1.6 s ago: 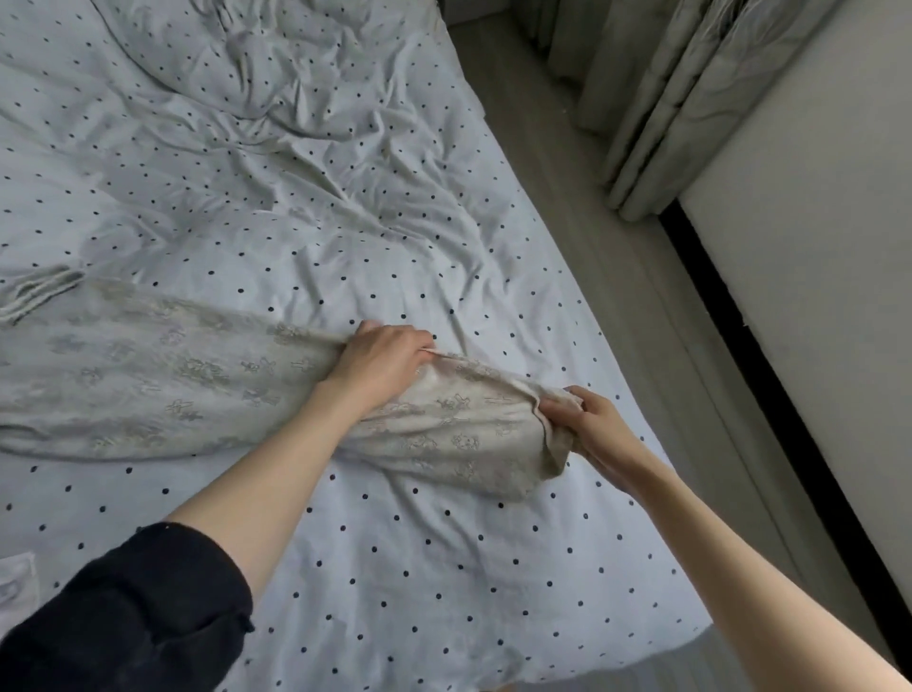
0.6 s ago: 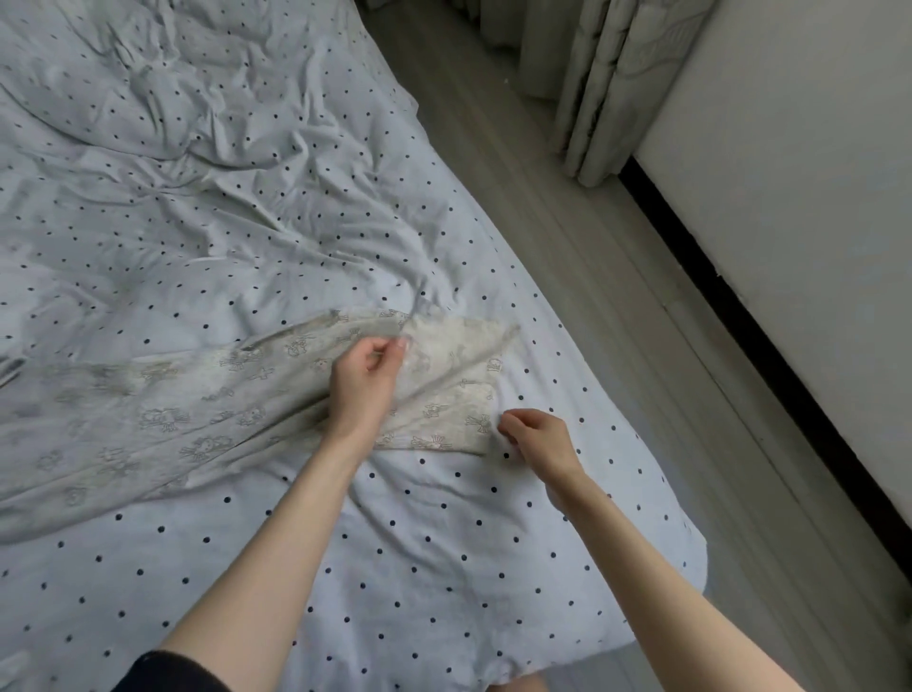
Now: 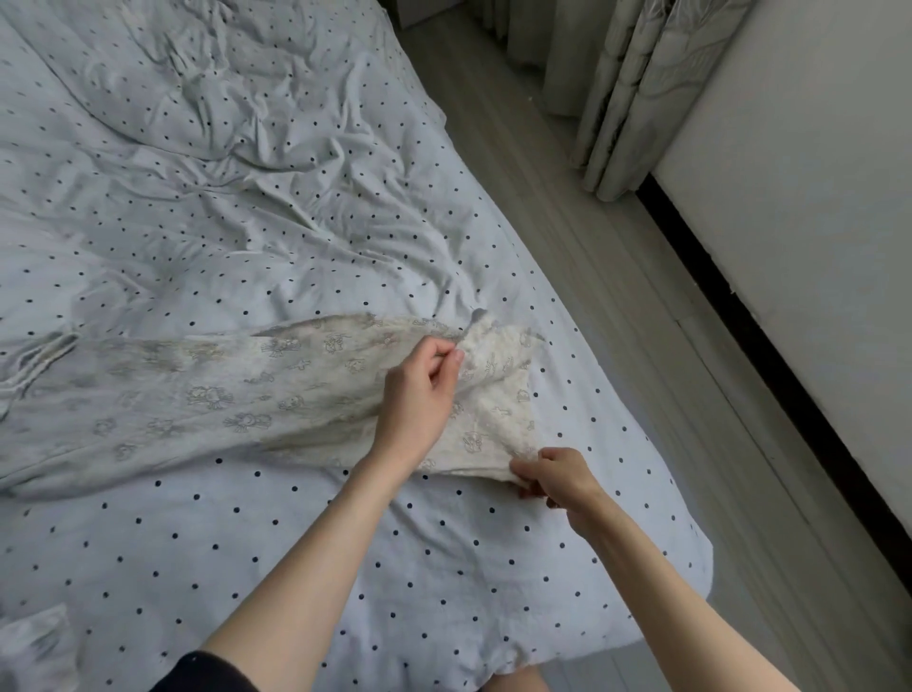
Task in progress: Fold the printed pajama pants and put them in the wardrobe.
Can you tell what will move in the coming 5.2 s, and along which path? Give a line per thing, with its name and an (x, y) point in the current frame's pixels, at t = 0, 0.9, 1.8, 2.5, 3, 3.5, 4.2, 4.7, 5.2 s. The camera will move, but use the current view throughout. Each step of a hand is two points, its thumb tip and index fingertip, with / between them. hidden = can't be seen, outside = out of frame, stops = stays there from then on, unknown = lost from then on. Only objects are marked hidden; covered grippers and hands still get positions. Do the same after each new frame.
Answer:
cream printed pajama pants: (249, 399) (240, 421) (215, 420) (102, 417) (110, 421) (165, 443) (235, 436) (198, 447) (321, 428)
left hand: (456, 350)/(457, 357) (381, 512)/(405, 475) outside outside outside (54, 437)/(73, 416) (29, 425)/(56, 422) (15, 397)/(9, 361) (134, 395)/(150, 387)
right hand: (514, 468)/(538, 471) (470, 466)/(478, 428) (3, 425)/outside outside outside (71, 398)/(56, 414) (115, 484)/(111, 424) (138, 413)/(143, 394) (266, 406)/(273, 375)

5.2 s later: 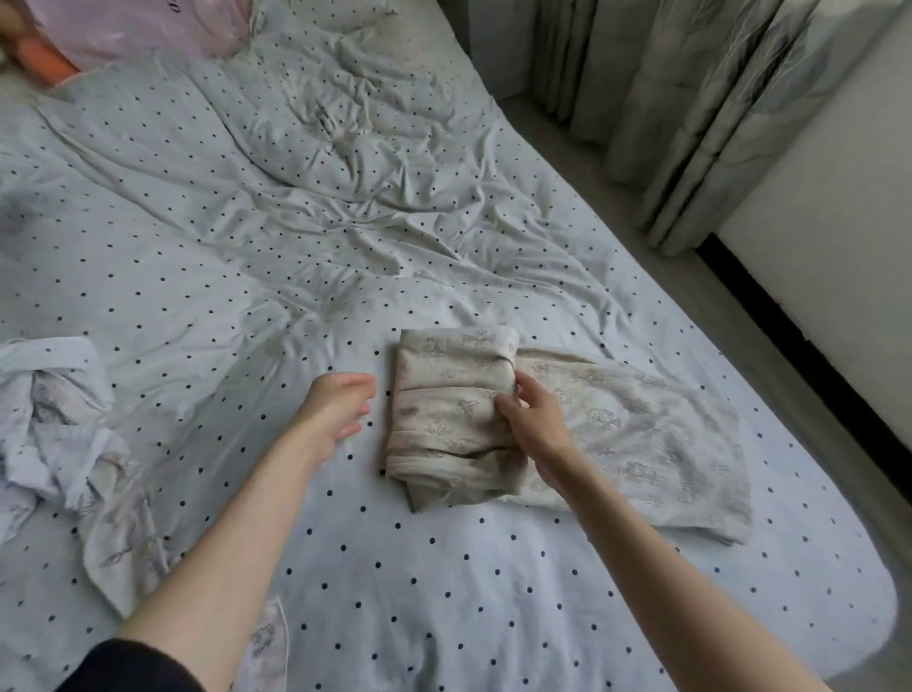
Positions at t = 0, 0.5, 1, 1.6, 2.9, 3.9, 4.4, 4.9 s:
cream printed pajama pants: (549, 421) (548, 433) (498, 409) (538, 432) (645, 456) (620, 471) outside hidden
left hand: (373, 385)/(375, 381) (439, 429)/(436, 410) (449, 387)/(450, 356) (498, 425)/(482, 421) (594, 415)/(647, 426) (591, 491)/(631, 482) outside unknown
right hand: (499, 398)/(494, 374) (459, 456)/(477, 396) (476, 410)/(464, 391) (547, 451)/(567, 417) (624, 504)/(652, 456) (656, 533)/(649, 478) outside unknown

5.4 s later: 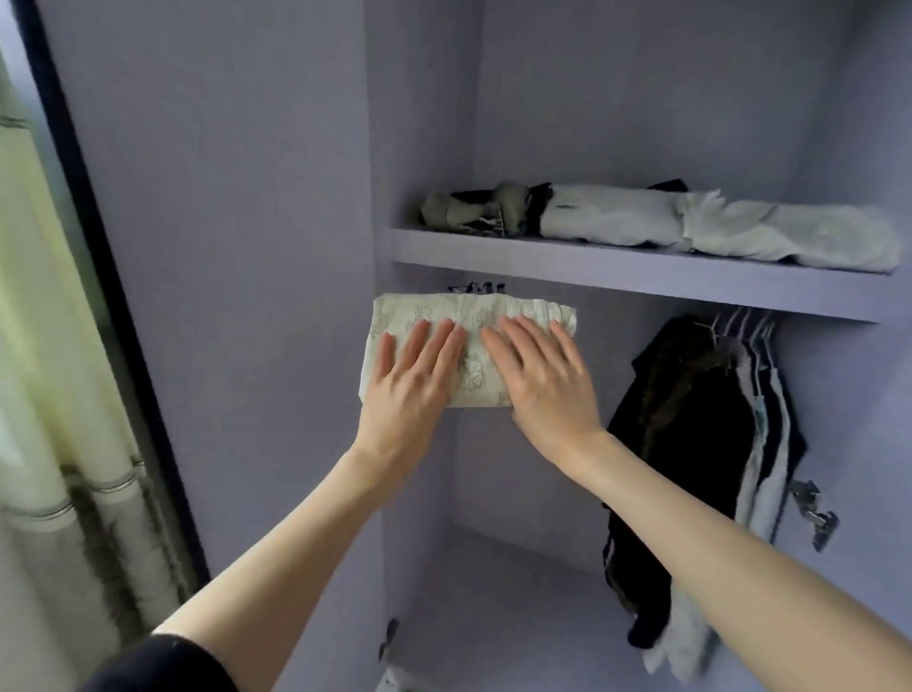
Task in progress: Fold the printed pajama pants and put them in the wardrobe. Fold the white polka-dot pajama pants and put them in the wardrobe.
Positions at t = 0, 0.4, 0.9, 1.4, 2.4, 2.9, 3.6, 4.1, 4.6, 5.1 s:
cream printed pajama pants: (467, 347) (589, 216) (782, 117) (789, 191) (800, 234) hidden hidden hidden hidden hidden
left hand: (429, 372)/(445, 343) (545, 246)/(563, 226) (730, 147)/(767, 107) (759, 232)/(779, 196) (773, 690)/(829, 685) unknown
right hand: (531, 368)/(499, 332) (646, 253)/(619, 225) (826, 140)/(809, 115) (790, 236)/(797, 193) outside unknown

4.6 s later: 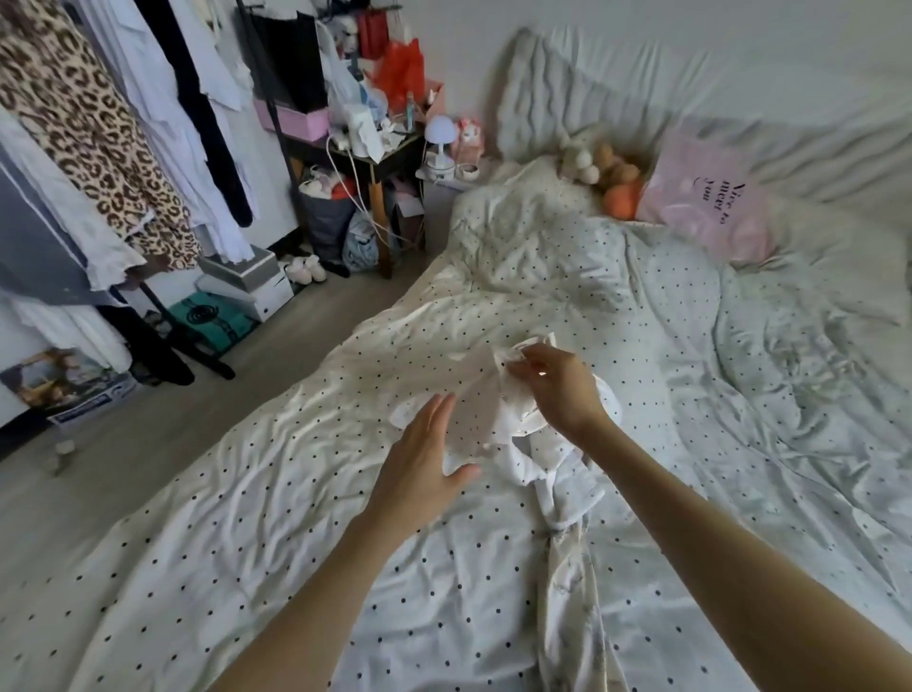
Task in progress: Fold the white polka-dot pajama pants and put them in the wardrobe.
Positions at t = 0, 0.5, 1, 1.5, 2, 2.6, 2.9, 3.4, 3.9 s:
white polka-dot pajama pants: (520, 414) (551, 494) (571, 546) (647, 433) (624, 513) (666, 453) (686, 434) (714, 436) (741, 438)
left hand: (479, 459)/(453, 386) (506, 410)/(504, 431) (502, 364)/(498, 356) (653, 504)/(578, 437) (591, 344)/(582, 339) (669, 451)/(612, 351) (595, 412)/(582, 381) (569, 252)/(583, 230) (569, 261)/(547, 243)
right hand: (510, 361)/(513, 373) (619, 304)/(610, 299) (611, 440)/(619, 474) (699, 222)/(692, 212) (663, 430)/(669, 358) (713, 289)/(708, 276) (821, 140)/(821, 142) outside outside

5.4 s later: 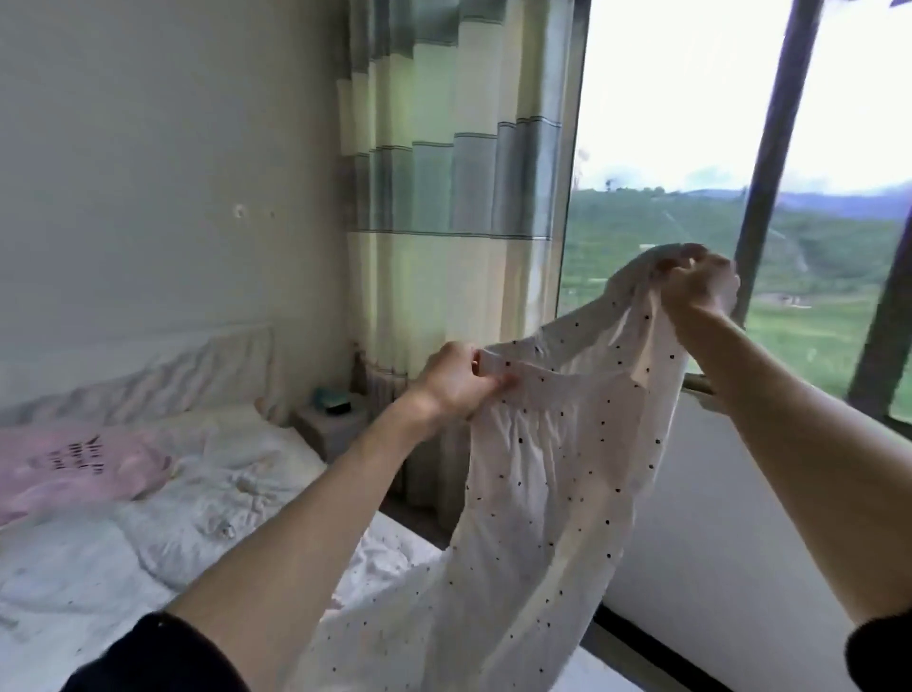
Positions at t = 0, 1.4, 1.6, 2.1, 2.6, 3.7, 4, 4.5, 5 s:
white polka-dot pajama pants: (549, 499) outside outside outside outside outside outside outside outside
left hand: (522, 373)/(504, 380) outside outside outside outside outside outside outside outside
right hand: (677, 260)/(665, 252) outside/(211, 683) outside outside outside outside outside outside outside

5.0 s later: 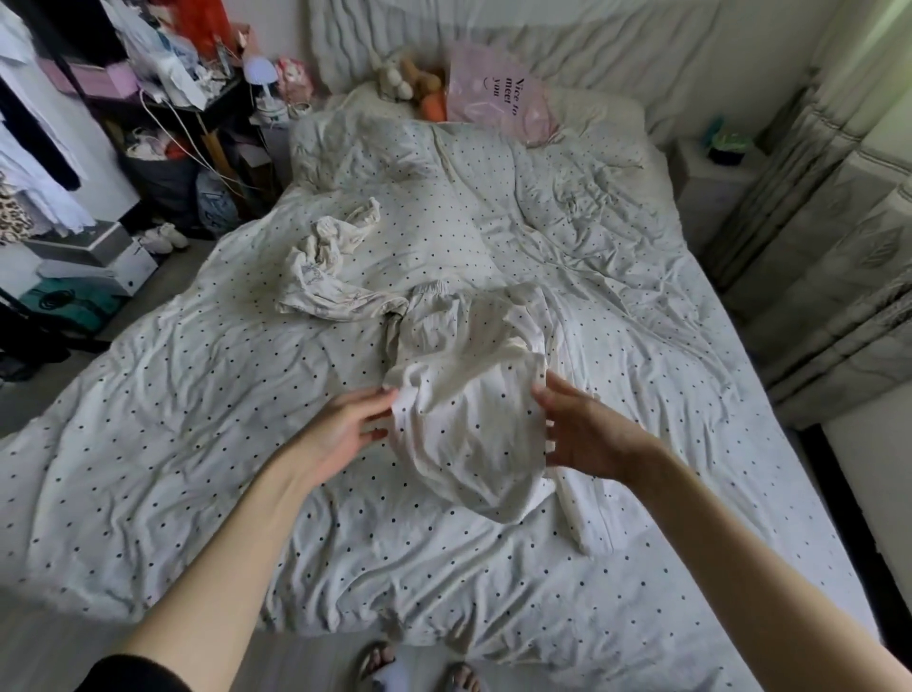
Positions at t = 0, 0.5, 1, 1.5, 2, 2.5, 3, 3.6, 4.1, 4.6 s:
white polka-dot pajama pants: (484, 392) (483, 420) (486, 448) (495, 428) (495, 428) (494, 429) (521, 437) (546, 482) (542, 464) (572, 481)
left hand: (402, 396)/(411, 398) (403, 548)/(406, 554) (380, 647)/(381, 624) (424, 649)/(432, 641) (592, 579)/(583, 560) (596, 545)/(600, 558) (660, 562)/(652, 568) (639, 691)/(652, 678) (645, 664)/(636, 646) (709, 669)/(702, 666)
right hand: (529, 395)/(508, 380) (511, 512)/(494, 509) (504, 676)/(501, 654) (573, 660)/(574, 635) (662, 523)/(656, 502) (659, 511)/(668, 524) (681, 545)/(662, 567) (755, 652)/(753, 648) (837, 610)/(859, 636) (833, 660)/(875, 681)

